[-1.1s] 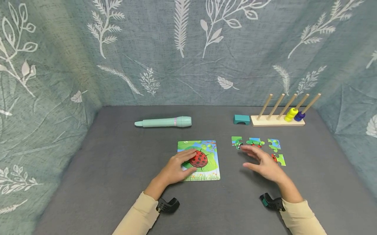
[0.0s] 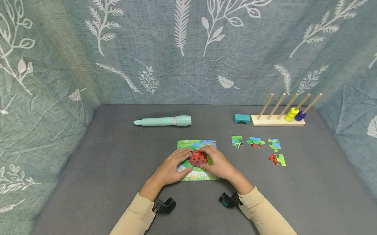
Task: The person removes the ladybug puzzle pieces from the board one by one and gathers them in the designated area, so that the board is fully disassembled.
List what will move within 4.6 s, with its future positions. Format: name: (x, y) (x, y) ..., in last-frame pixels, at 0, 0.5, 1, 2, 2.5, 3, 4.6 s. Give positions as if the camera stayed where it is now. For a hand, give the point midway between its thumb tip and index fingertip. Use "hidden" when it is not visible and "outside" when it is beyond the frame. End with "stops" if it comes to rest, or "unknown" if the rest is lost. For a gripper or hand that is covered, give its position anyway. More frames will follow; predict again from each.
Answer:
red spotted ladybug body puzzle piece: (197, 159) (197, 159) (197, 158) (202, 155) (222, 154) (246, 153) (258, 155)
right hand: (192, 156) (192, 158) (192, 157) (197, 153) (216, 152) (239, 151) (252, 153)

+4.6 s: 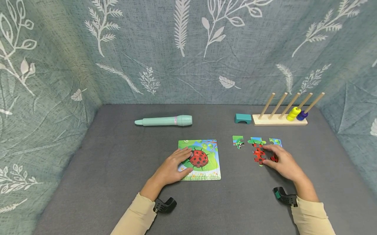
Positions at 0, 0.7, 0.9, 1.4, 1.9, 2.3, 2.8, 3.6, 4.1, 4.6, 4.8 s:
ladybug head puzzle piece: hidden hidden hidden (186, 158) (186, 158) (186, 158) (187, 158) (187, 159) (188, 160) (203, 152) (214, 152)
right hand: (252, 153) (240, 153) (232, 155) (206, 155) (185, 156) (182, 158) (182, 159) (181, 158) (182, 157) (197, 152) (207, 151)

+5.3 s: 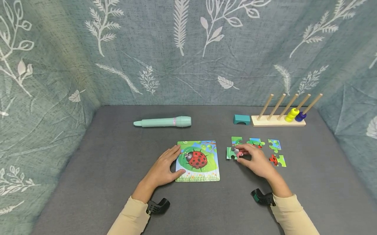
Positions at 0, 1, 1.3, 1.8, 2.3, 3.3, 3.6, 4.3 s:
right hand: (227, 152) (233, 155) (229, 154) (214, 162) (202, 166) stops

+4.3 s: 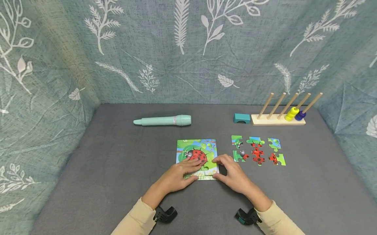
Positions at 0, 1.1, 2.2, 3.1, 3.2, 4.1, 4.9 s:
light green corner puzzle piece: (211, 169) (254, 164) (282, 174) stops
right hand: (204, 167) (247, 163) (274, 173) (274, 172) (275, 171) (258, 165) (213, 166)

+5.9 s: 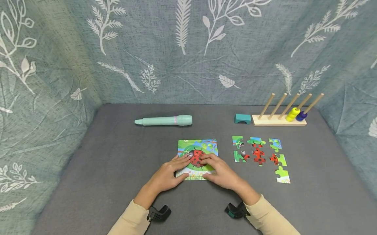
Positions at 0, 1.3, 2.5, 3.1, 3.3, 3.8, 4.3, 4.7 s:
green and white two-tab edge puzzle piece: (198, 174) (199, 169) (234, 166) (261, 175) stops
right hand: (193, 168) (195, 166) (227, 165) (253, 173) (254, 174) (255, 174) (254, 173) (254, 170)

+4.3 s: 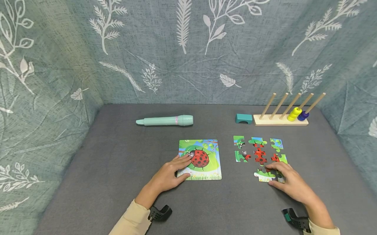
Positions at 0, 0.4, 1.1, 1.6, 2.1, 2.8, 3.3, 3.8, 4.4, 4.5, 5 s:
white and green corner puzzle piece: (185, 171) (185, 171) (185, 171) (185, 171) (185, 171) (186, 171) (187, 171) (187, 169) (209, 163) (213, 163) (232, 164)
right hand: (256, 173) (256, 169) (232, 163) (201, 160) (183, 164) (183, 169) (182, 167) (182, 166) (203, 163) (208, 163) (225, 164)

